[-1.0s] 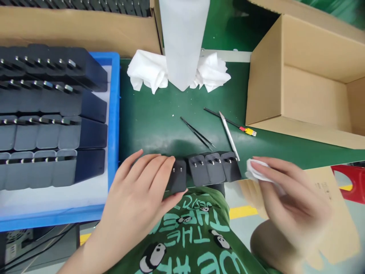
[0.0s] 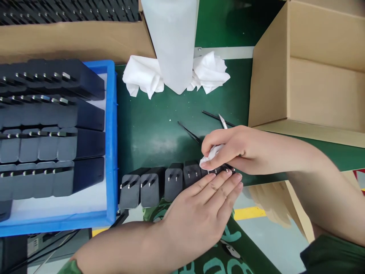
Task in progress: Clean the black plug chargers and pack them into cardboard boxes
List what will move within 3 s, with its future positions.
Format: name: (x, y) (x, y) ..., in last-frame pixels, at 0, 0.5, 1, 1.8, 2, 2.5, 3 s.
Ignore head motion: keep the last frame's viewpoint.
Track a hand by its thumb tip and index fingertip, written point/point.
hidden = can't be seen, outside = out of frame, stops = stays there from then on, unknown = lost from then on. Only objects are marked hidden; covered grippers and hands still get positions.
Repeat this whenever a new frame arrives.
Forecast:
white wiping cloth: (212, 155) (206, 158) (291, 178) (208, 194) (233, 197) (203, 187) (222, 187)
left hand: (226, 203)/(241, 185) (224, 204)/(239, 187) (201, 228)/(212, 193) (201, 179)/(205, 162) (207, 187)/(206, 162) (154, 207)/(151, 168) (142, 204)/(132, 164)
right hand: (214, 161)/(209, 177) (209, 161)/(205, 177) (293, 195)/(272, 184) (222, 207)/(211, 189) (237, 206)/(224, 193) (200, 197)/(194, 192) (229, 199)/(221, 186)

